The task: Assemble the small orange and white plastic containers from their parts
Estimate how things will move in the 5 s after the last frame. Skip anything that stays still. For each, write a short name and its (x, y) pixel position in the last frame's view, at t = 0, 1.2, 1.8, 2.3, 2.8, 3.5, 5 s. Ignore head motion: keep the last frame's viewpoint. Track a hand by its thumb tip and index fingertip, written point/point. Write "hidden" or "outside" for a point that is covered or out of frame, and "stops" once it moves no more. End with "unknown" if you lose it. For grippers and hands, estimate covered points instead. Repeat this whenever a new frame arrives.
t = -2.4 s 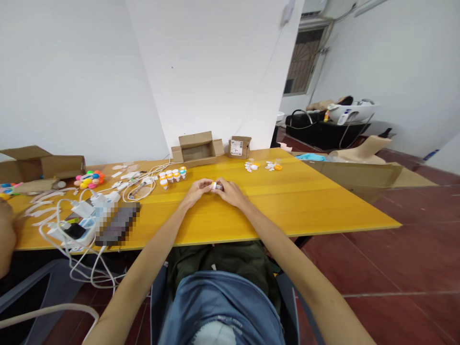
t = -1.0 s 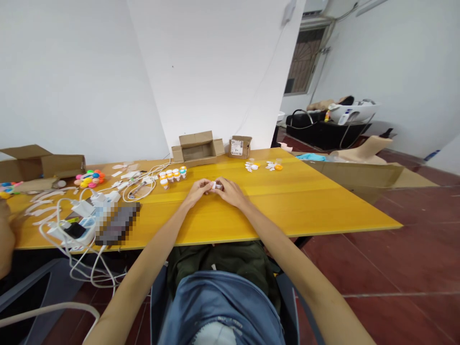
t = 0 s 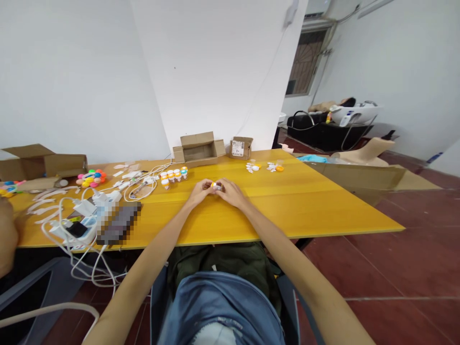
small orange and white container: (215, 186) hidden (173, 182) stops
left hand: (218, 187)/(215, 186) (175, 184)/(175, 178) (206, 192)/(209, 182) (210, 193)/(213, 190) (213, 192)/(214, 190) (213, 192)/(214, 191) (207, 181)/(209, 188)
right hand: (213, 191)/(212, 188) (213, 190)/(214, 187) (243, 171)/(249, 162) (239, 173)/(249, 163) (239, 165)/(247, 157) unknown

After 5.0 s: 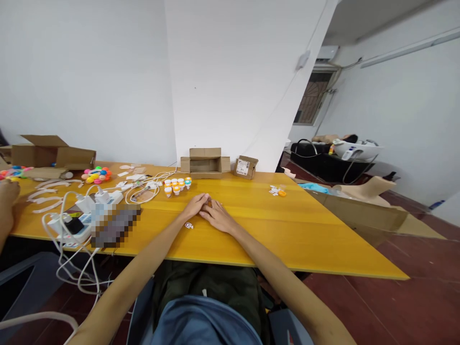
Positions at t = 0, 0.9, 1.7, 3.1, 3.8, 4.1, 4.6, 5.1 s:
white plastic half shell: hidden (213, 210) (213, 206) (214, 198) stops
left hand: (210, 194)/(211, 201) (199, 219)/(203, 196) (205, 211)/(207, 202) (197, 200)/(201, 199) (199, 205)/(203, 199) (203, 213)/(206, 200) (198, 203)/(198, 200) (193, 196)/(195, 197)
right hand: (199, 214)/(197, 210) (216, 205)/(211, 209) (210, 209)/(211, 209) (214, 199)/(213, 198) (210, 220)/(209, 221) (217, 211)/(215, 213) (216, 213)/(220, 214) (203, 207)/(204, 210)

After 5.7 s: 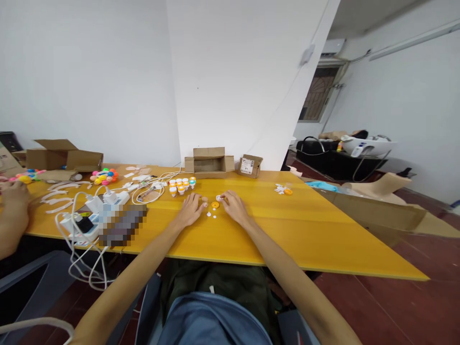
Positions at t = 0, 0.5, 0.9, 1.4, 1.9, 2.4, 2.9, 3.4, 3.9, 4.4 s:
orange plastic ring: (215, 204) (215, 204) (215, 204) (215, 204) (218, 204) (220, 205) (221, 205) (223, 205) (225, 208) (227, 213)
small white plastic peg disc: (209, 214) (209, 214) (209, 214) (209, 214) hidden hidden hidden (219, 216) stops
left hand: (205, 204)/(204, 200) (208, 204)/(208, 201) (211, 204)/(212, 198) (207, 203)/(212, 197) (210, 213)/(211, 212) (214, 209)/(215, 211) (220, 216)/(222, 215) (215, 216)/(216, 213) (210, 219)/(216, 219) (215, 218)/(216, 210)
right hand: (219, 199)/(216, 201) (224, 200)/(217, 199) (231, 206)/(222, 205) (232, 211)/(223, 211) (223, 210)/(214, 206) (222, 209)/(219, 212) (223, 209)/(219, 210) (225, 207)/(222, 210) (228, 211)/(225, 214) (228, 216)/(226, 218)

